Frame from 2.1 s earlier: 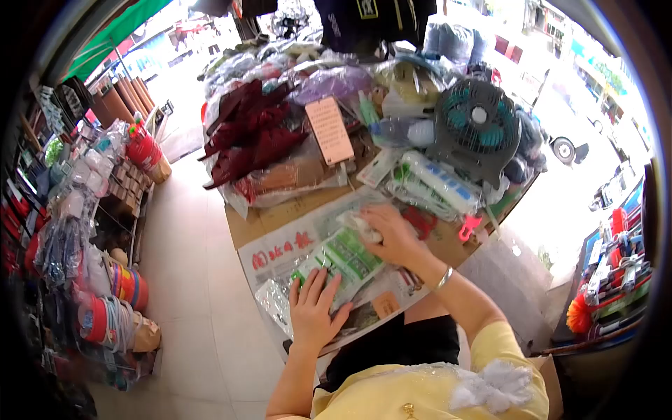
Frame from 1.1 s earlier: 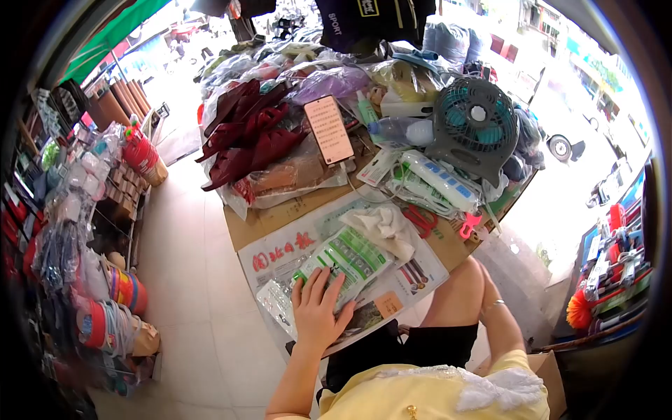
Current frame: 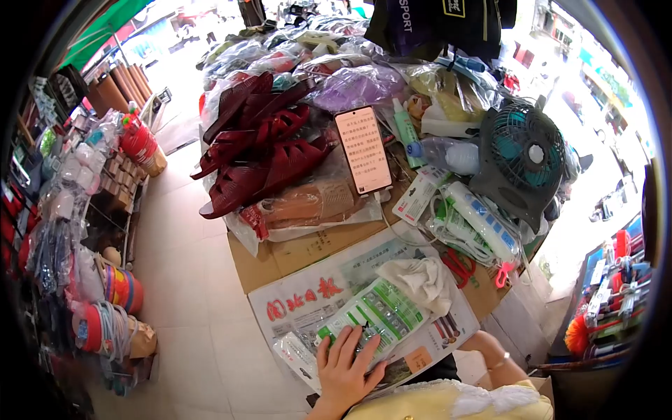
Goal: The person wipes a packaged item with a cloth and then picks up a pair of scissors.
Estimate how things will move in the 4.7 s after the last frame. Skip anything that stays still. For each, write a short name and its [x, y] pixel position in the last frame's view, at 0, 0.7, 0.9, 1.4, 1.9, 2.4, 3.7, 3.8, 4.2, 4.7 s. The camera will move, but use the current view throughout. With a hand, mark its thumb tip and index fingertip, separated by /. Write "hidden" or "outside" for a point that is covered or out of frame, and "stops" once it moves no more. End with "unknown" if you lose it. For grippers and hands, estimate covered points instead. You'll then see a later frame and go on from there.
white cloth: [421, 281] [374, 325] [399, 290] [377, 317] [333, 341] [341, 364] [360, 362] [412, 324] [359, 361] [350, 374]
green and white plastic-wrapped package: [359, 327] [354, 335] [363, 343] [361, 346] [367, 325] [376, 325] [382, 315] [376, 319] [382, 314] [374, 316]
left hand: [383, 362]/[374, 339] [378, 365]/[366, 344] [365, 373]/[341, 349] [363, 373]/[314, 346] [362, 377]/[309, 347] [357, 372]/[303, 346] [347, 365]/[316, 326] [350, 368]/[315, 327] [349, 364]/[314, 324] [347, 363]/[315, 324]
right hand: [435, 350]/[426, 338] [370, 343]/[355, 329] [402, 316]/[398, 293] [387, 328]/[373, 317] [341, 346]/[325, 335] [340, 381]/[325, 372] [387, 370]/[370, 365] [420, 346]/[412, 338] [379, 375]/[368, 372] [362, 386]/[349, 384]

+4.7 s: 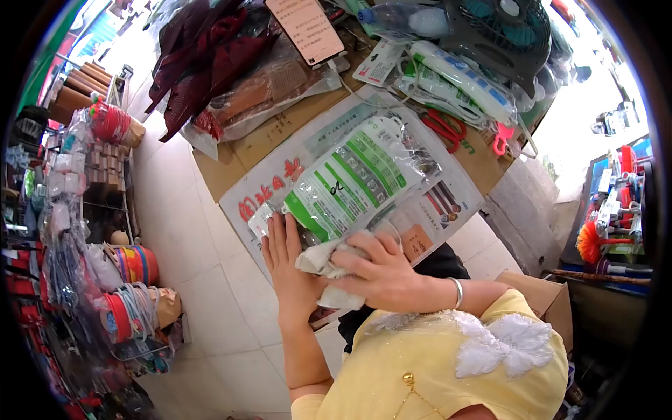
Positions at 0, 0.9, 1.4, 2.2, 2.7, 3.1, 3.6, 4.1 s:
white cloth: [338, 271] [365, 229] [392, 203] [417, 159] [354, 162] [287, 254] [329, 241] [349, 260]
green and white plastic-wrapped package: [342, 185] [348, 183] [346, 183] [344, 184] [332, 191] [349, 177] [336, 186] [338, 199]
right hand: [354, 284]/[336, 282] [387, 248]/[365, 234] [402, 230]/[385, 210] [427, 185]/[415, 160] [372, 192]/[354, 170] [325, 293]/[288, 259] [346, 196]/[337, 176] [362, 214]/[356, 200]

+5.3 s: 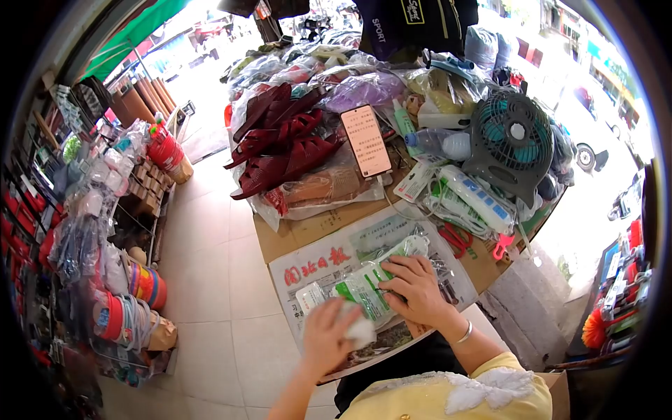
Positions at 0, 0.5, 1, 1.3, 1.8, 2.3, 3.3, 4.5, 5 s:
white cloth: [354, 327] [361, 331] [354, 318] [317, 305] [338, 316] [342, 317] [351, 331] [354, 328] [369, 317]
left hand: [350, 340]/[359, 311] [374, 346]/[369, 315] [364, 331]/[366, 311] [333, 310]/[323, 297] [345, 322]/[345, 291] [354, 332]/[360, 298] [364, 346]/[377, 319] [356, 336]/[367, 308] [373, 332]/[392, 305]

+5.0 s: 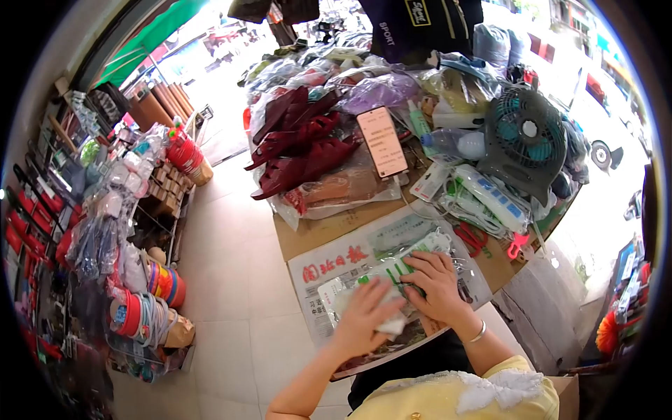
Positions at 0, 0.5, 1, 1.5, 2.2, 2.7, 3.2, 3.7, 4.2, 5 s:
white cloth: [384, 315] [386, 321] [378, 314] [362, 300] [385, 322] [316, 303] [355, 311] stops
green and white plastic-wrapped package: [388, 278] [393, 283] [396, 282] [394, 282] [389, 282] [386, 294] stops
left hand: [388, 329]/[406, 302] [394, 338]/[414, 314] [382, 323]/[392, 294] [362, 305]/[365, 276] [392, 337]/[410, 314] [315, 306]/[310, 281] [312, 344]/[288, 319] [319, 366]/[308, 350] [314, 363]/[298, 342] [344, 367]/[330, 347]
right hand: [407, 289]/[406, 280] [409, 290]/[409, 280] [409, 288]/[408, 279] [408, 288]/[408, 278] [407, 289]/[407, 280] [406, 288]/[402, 272] [407, 284]/[404, 259] [406, 284]/[401, 265] [408, 284]/[400, 268] [409, 284]/[401, 272]

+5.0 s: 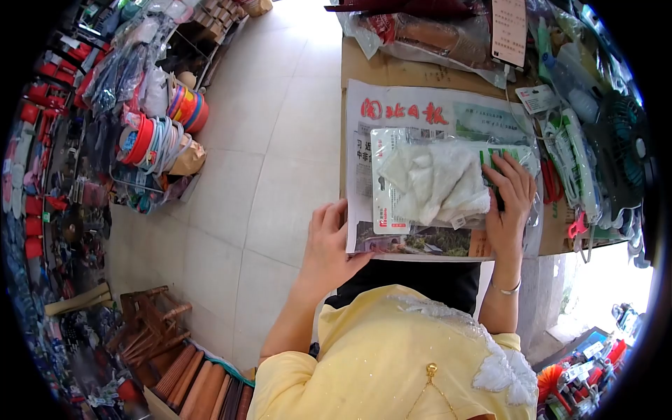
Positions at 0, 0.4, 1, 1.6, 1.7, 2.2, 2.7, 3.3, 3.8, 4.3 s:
white cloth: [434, 184] [434, 184] [434, 184] [434, 184] [434, 184] [434, 184] [434, 184] [445, 169] [409, 165] [466, 186]
green and white plastic-wrapped package: [454, 182] [453, 182] [454, 183] [455, 181] [456, 181] [456, 183] [445, 180] [453, 168] [473, 174] [486, 175]
left hand: [366, 248]/[362, 215] [372, 254]/[367, 221] [360, 227]/[341, 193] [359, 120]/[349, 97] [358, 112]/[348, 92] [348, 100]/[344, 93] [348, 102]/[344, 96] [468, 191]/[470, 159] [413, 176]/[420, 148] [465, 198]/[485, 175]
right hand: [488, 186]/[487, 167] [488, 186]/[486, 168] [487, 186]/[486, 168] [488, 188]/[487, 170] [488, 188]/[487, 170] [486, 187]/[485, 169] [468, 186]/[469, 169] [465, 190]/[469, 171] [485, 198]/[494, 179] [489, 201]/[505, 180]

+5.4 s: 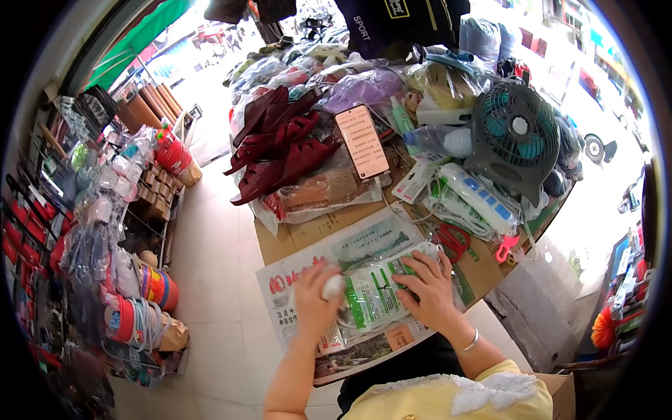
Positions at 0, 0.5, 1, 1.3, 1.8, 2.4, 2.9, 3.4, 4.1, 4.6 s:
white cloth: [330, 288] [342, 305] [331, 293] [364, 332] [380, 321] [382, 320] [376, 317] [366, 317] [352, 313] [371, 318]
left hand: [342, 293]/[339, 273] [352, 312]/[351, 291] [339, 302]/[337, 276] [383, 344]/[399, 323] [393, 336]/[402, 313] [388, 330]/[403, 311] [389, 328]/[399, 307] [378, 328]/[385, 304] [356, 322]/[360, 295] [374, 326]/[385, 301]

